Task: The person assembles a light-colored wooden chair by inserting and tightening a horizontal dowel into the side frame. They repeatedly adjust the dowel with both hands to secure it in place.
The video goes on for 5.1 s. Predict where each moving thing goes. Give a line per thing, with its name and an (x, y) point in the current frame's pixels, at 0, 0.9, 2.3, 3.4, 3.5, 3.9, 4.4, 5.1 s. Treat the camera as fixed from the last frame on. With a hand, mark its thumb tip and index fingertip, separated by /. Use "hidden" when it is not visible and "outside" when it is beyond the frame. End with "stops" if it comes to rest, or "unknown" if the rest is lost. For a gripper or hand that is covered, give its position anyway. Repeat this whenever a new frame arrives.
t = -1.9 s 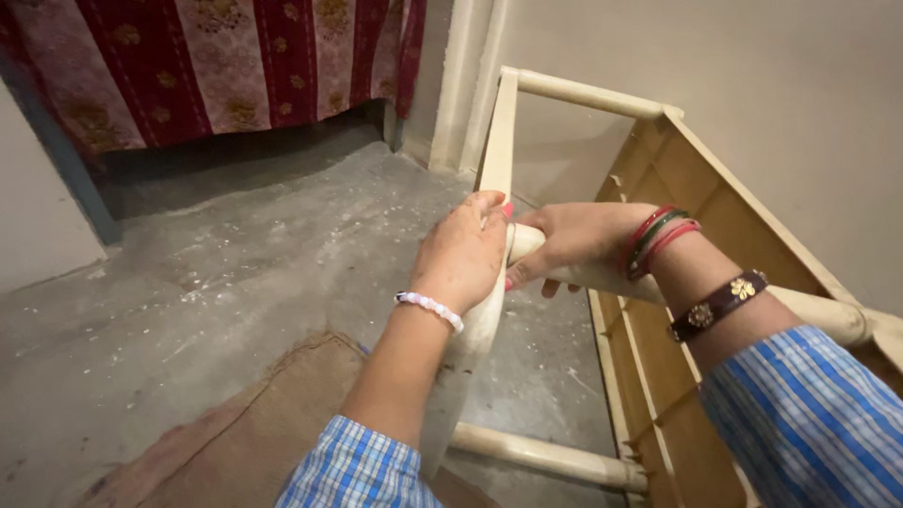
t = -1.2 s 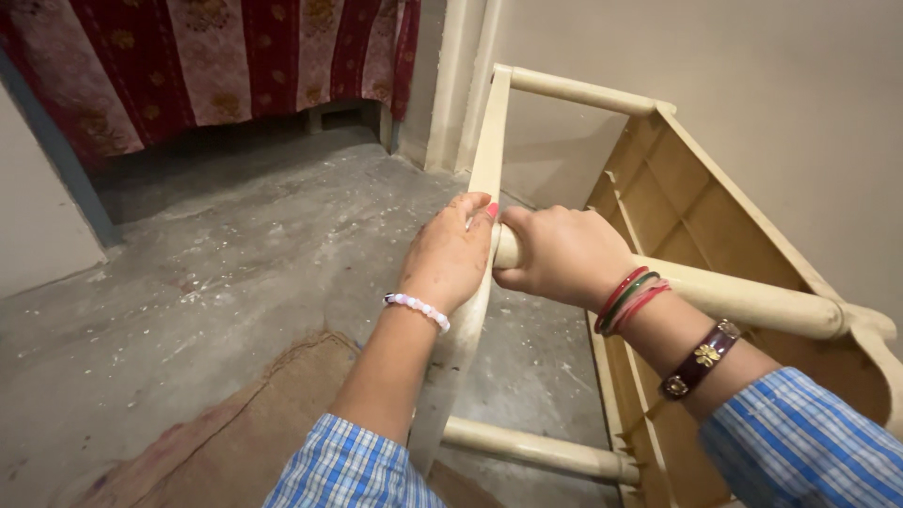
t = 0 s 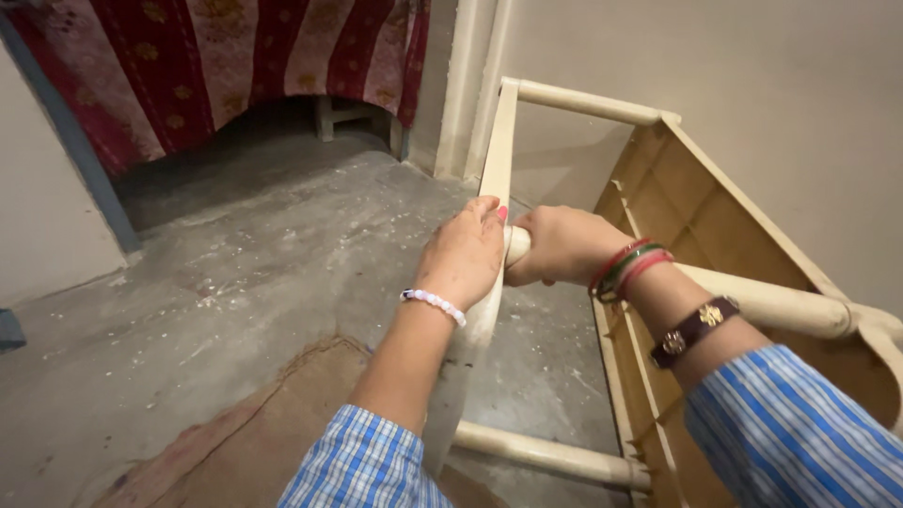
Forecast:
cream cylindrical dowel: (672, 282) (678, 281) (632, 282) stops
left hand: (495, 216)/(491, 203) (506, 215)/(499, 205) (777, 329)/(772, 314) (810, 346)/(783, 332) (813, 347)/(782, 333) (802, 347)/(783, 309) (782, 334)/(787, 295) (826, 349)/(780, 335)
right hand: (510, 281)/(524, 270) (522, 272)/(527, 231) (864, 290)/(838, 275) (865, 292)/(841, 274) (867, 291)/(842, 274) (868, 294)/(842, 285) (845, 280)/(831, 277) (858, 286)/(833, 280)

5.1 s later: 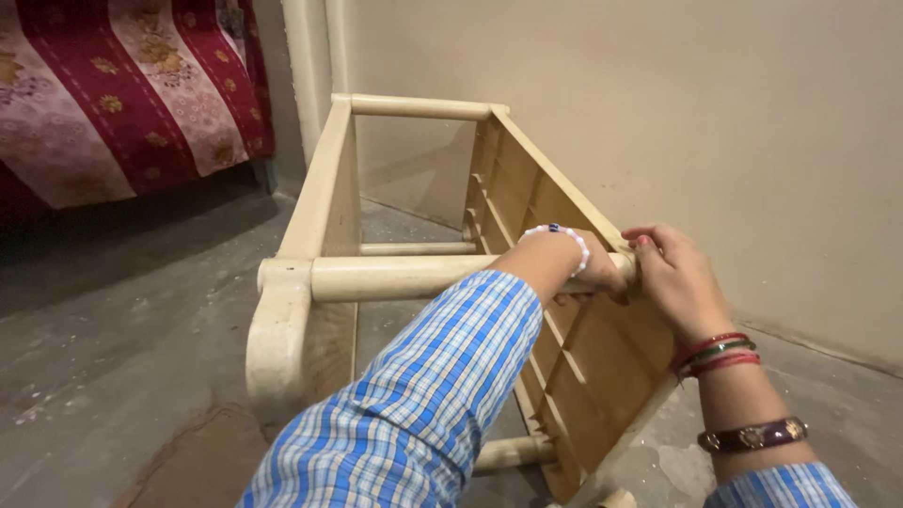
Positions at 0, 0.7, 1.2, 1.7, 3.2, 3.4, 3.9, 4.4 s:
left hand: (628, 301)/(601, 295) (613, 310)/(597, 277) (614, 305)/(595, 265) (638, 299)/(615, 297) (612, 317)/(596, 297) (612, 313)/(597, 297) (596, 295)/(600, 271) (586, 279)/(600, 260)
right hand: (645, 239)/(631, 237) (665, 254)/(642, 247) (652, 246)/(643, 238) (649, 249)/(633, 238) (651, 245)/(638, 238) (641, 246)/(625, 244) (653, 240)/(640, 243) (653, 238)/(642, 238)

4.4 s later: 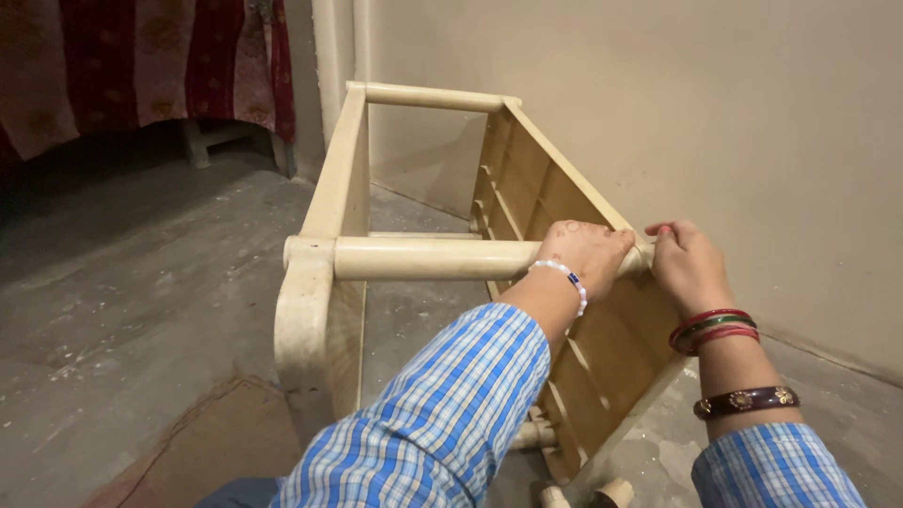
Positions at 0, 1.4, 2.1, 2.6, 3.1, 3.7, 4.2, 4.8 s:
left hand: (599, 268)/(613, 250) (607, 267)/(617, 248) (629, 291)/(610, 283) (623, 282)/(616, 254) (621, 274)/(621, 245) (609, 276)/(613, 256) (632, 299)/(606, 280) (610, 279)/(609, 253)
right hand: (666, 231)/(655, 231) (652, 227)/(644, 234) (670, 250)/(663, 241) (671, 243)/(661, 242) (671, 238)/(660, 236) (661, 242)/(654, 239) stops

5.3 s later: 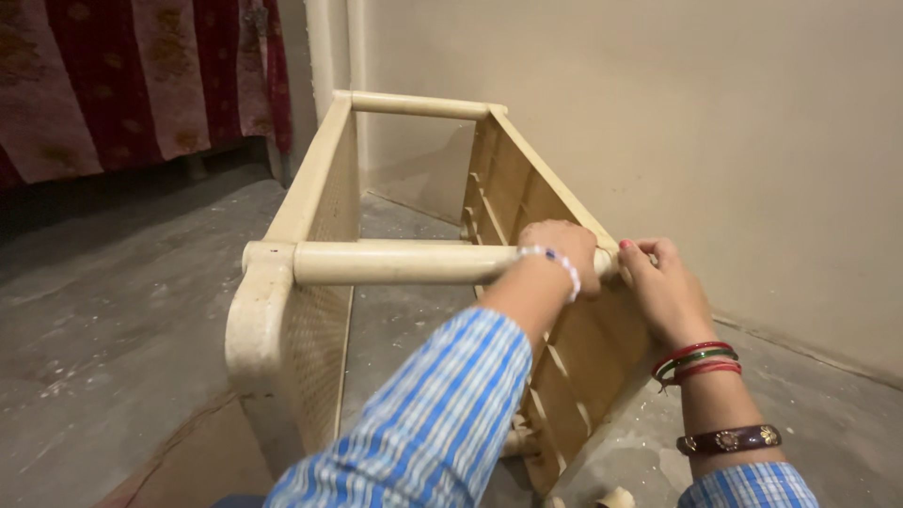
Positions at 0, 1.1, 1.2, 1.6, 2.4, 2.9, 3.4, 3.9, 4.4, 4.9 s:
left hand: (583, 291)/(577, 271) (581, 287)/(586, 259) (579, 286)/(585, 258) (616, 306)/(589, 285) (592, 297)/(584, 268) (582, 291)/(585, 254) (513, 308)/(504, 280) (502, 280)/(510, 257) (506, 266)/(517, 252) (505, 301)/(501, 276)
right hand: (627, 247)/(638, 251) (633, 251)/(630, 249) (637, 246)/(630, 246) (631, 249)/(637, 251) (628, 244)/(638, 254) (625, 245)/(633, 252) (542, 302)/(539, 270) (535, 262)/(538, 256) (542, 259)/(543, 248) (518, 292)/(518, 255)

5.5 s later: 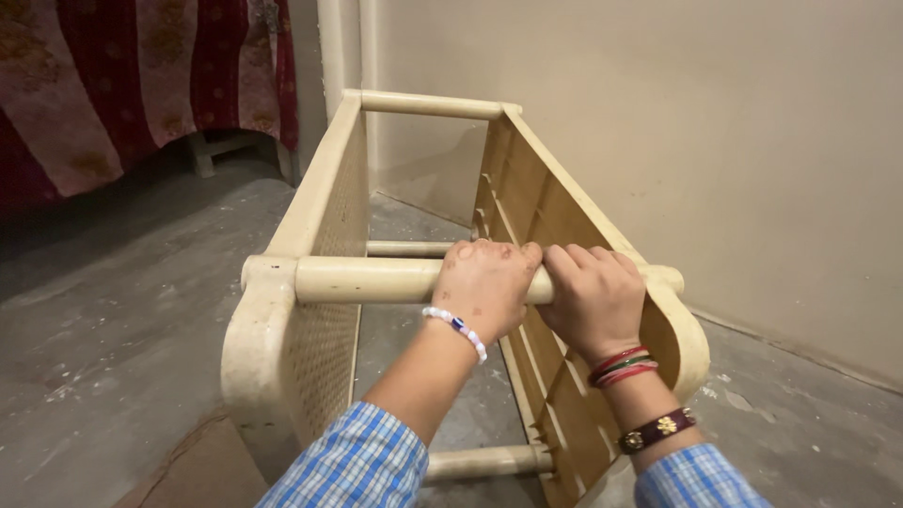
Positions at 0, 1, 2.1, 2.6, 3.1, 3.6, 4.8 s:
left hand: (512, 289)/(520, 270) (512, 321)/(512, 290) (506, 290)/(515, 267) (522, 333)/(504, 291) (513, 315)/(510, 292) (504, 303)/(520, 272) (531, 334)/(520, 311)
right hand: (545, 278)/(552, 272) (556, 326)/(554, 294) (548, 273)/(558, 264) (542, 334)/(546, 293) (534, 298)/(538, 272) (548, 271)/(549, 267) (532, 319)/(543, 290)

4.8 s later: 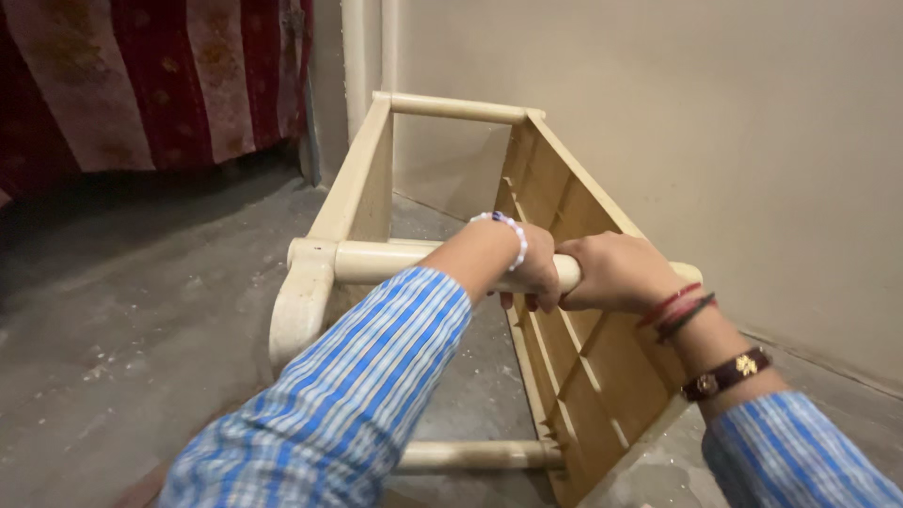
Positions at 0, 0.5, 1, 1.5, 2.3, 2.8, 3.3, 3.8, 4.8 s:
left hand: (550, 319)/(539, 300) (532, 290)/(537, 264) (534, 278)/(545, 252) (563, 303)/(549, 266) (604, 292)/(616, 266) (611, 274)/(624, 261) (632, 317)/(622, 305) (617, 304)/(619, 274) (642, 307)/(636, 288)
right hand: (551, 306)/(562, 280) (552, 273)/(560, 261) (563, 248)/(564, 247) (705, 245)/(695, 201) (683, 260)/(662, 225) (678, 248)/(659, 238) (669, 248)/(652, 242) (680, 247)/(657, 242) (685, 260)/(661, 238)

